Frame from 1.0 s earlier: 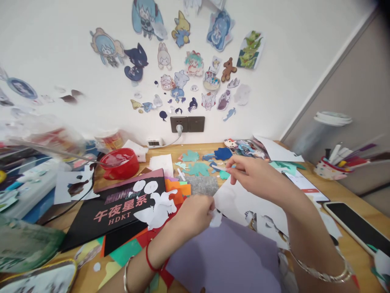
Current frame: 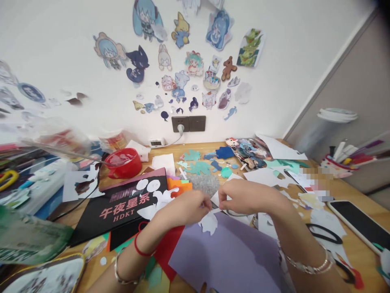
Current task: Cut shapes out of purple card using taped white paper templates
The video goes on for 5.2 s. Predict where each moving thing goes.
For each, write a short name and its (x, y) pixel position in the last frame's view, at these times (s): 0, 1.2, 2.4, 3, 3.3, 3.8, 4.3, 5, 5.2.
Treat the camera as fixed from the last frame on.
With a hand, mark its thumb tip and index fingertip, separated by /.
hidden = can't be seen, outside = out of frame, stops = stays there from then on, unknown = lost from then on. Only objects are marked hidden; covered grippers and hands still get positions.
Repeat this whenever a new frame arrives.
white paper template: (208, 222) (210, 204) (211, 200) (210, 196) (204, 191) (201, 182) (205, 190) (206, 199) (206, 199)
roll of tape: (236, 211) (230, 201) (230, 196) hidden hidden hidden (226, 200) stops
left hand: (210, 210)/(211, 212) (212, 192)/(205, 207) (212, 188)/(206, 202) (214, 181)/(204, 198) (207, 178)/(202, 189) (201, 170)/(197, 181) (205, 177)/(202, 188) (209, 186)/(202, 196) (209, 185)/(200, 196)
right hand: (227, 204)/(229, 210) (214, 194)/(219, 198) (221, 191)/(221, 196) (221, 187)/(220, 193) (216, 183)/(216, 192) (216, 181)/(219, 193) (212, 184)/(216, 190) (213, 189)/(219, 194) (212, 188)/(219, 193)

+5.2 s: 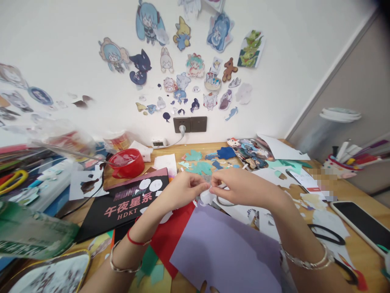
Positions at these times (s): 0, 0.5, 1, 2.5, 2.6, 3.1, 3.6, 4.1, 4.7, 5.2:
white paper template: (206, 197) (206, 197) (207, 192) (191, 162) (188, 159) (193, 157) (197, 159) (201, 163) (203, 164) (203, 170)
roll of tape: (226, 199) (226, 198) (224, 192) (216, 179) (212, 182) (207, 192) (212, 193) (216, 185) (222, 184) (224, 184)
left hand: (210, 184)/(201, 195) (209, 184)/(203, 195) (211, 185)/(211, 193) (188, 157)/(190, 161) (186, 156)/(188, 158) (194, 160)/(194, 160) (194, 159)/(199, 163) (204, 166)/(206, 169) (204, 163)/(207, 166) (205, 169)/(208, 175)
right hand: (213, 187)/(220, 192) (213, 190)/(219, 193) (214, 183)/(219, 187) (214, 168)/(201, 173) (208, 173)/(196, 180) (200, 177)/(196, 150) (204, 167)/(201, 158) (208, 163)/(205, 153) (210, 164)/(209, 150) (213, 166)/(209, 154)

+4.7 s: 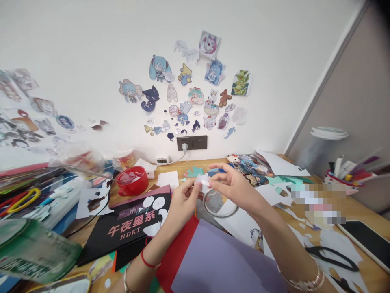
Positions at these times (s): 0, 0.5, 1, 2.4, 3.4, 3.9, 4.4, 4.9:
white paper template: (203, 182) (204, 187) (204, 188) (199, 187) (184, 177) (190, 177) (201, 187) (204, 179)
roll of tape: (221, 202) (223, 201) hidden hidden hidden hidden (225, 224) (225, 224)
left hand: (204, 181)/(207, 184) (206, 187)/(208, 192) (206, 188)/(206, 199) (204, 184)/(199, 197) (183, 170)/(186, 175) (187, 171)/(191, 176) (201, 180)/(199, 194) (204, 187)/(207, 200)
right hand: (209, 182)/(209, 169) (213, 184)/(209, 172) (212, 183)/(206, 175) (210, 184)/(207, 187) (219, 179)/(203, 175) (216, 184)/(205, 178) (203, 193)/(200, 188) (210, 177)/(211, 168)

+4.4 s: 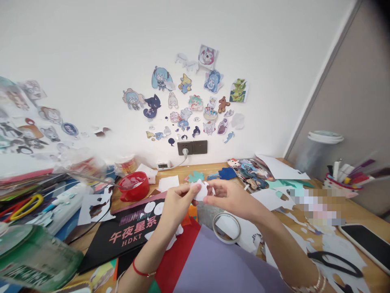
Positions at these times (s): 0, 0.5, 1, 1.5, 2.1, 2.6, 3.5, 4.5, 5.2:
white paper template: (202, 191) (204, 183) (200, 183) (201, 192) (200, 192) (202, 193) (202, 192) (205, 187) (199, 190)
left hand: (201, 185)/(200, 199) (205, 191)/(208, 204) (203, 191)/(205, 202) (201, 196)/(200, 207) (199, 196)/(197, 209) (201, 196)/(201, 207) (203, 196)/(202, 208) (203, 196)/(207, 207) (199, 192)/(201, 203)
right hand: (204, 197)/(201, 193) (210, 181)/(211, 173) (208, 186)/(204, 187) (207, 189)/(204, 193) (205, 191)/(202, 195) (207, 193)/(205, 200) (208, 192)/(207, 199) (213, 177)/(208, 177) (206, 186)/(199, 187)

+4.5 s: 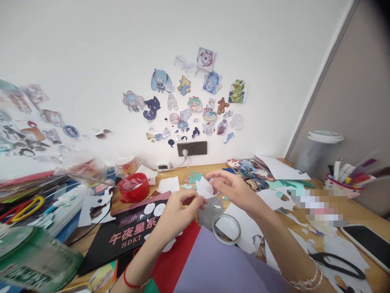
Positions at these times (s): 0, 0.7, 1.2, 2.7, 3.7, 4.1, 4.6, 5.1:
white paper template: (204, 188) (198, 191) (201, 197) (203, 197) (202, 193) (204, 195) (212, 198) (224, 234)
left hand: (202, 197)/(206, 208) (198, 193)/(200, 204) (201, 199)/(199, 213) (205, 199)/(203, 215) (205, 197)/(204, 213) (206, 199)/(204, 215) (208, 202)/(206, 218) (223, 228)/(217, 245)
right hand: (211, 178)/(207, 178) (205, 187)/(198, 188) (204, 194)/(204, 200) (208, 196)/(207, 199) (208, 193)/(206, 195) (209, 191)/(209, 194) (239, 177)/(234, 180) (225, 224)/(212, 214)

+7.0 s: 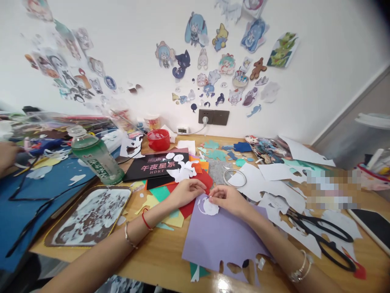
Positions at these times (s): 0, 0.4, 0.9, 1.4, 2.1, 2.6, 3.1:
white paper template: (210, 206) (209, 206) (209, 207) (210, 207) (212, 195) (217, 134) (226, 120)
purple card sheet: (224, 234) (224, 234) (224, 234) (224, 234) (228, 225) (243, 121) (243, 95)
black-handled scissors: (314, 232) (314, 232) (314, 232) (314, 232) (314, 230) (354, 219) outside
left hand: (206, 190)/(206, 190) (205, 213)/(209, 195) (203, 207)/(206, 204) (210, 210)/(213, 194) (221, 189)/(212, 190) (222, 133)/(222, 129) (236, 118)/(231, 119)
right hand: (209, 200)/(209, 199) (209, 205)/(209, 198) (215, 209)/(212, 202) (222, 205)/(217, 201) (330, 241)/(321, 229) unknown

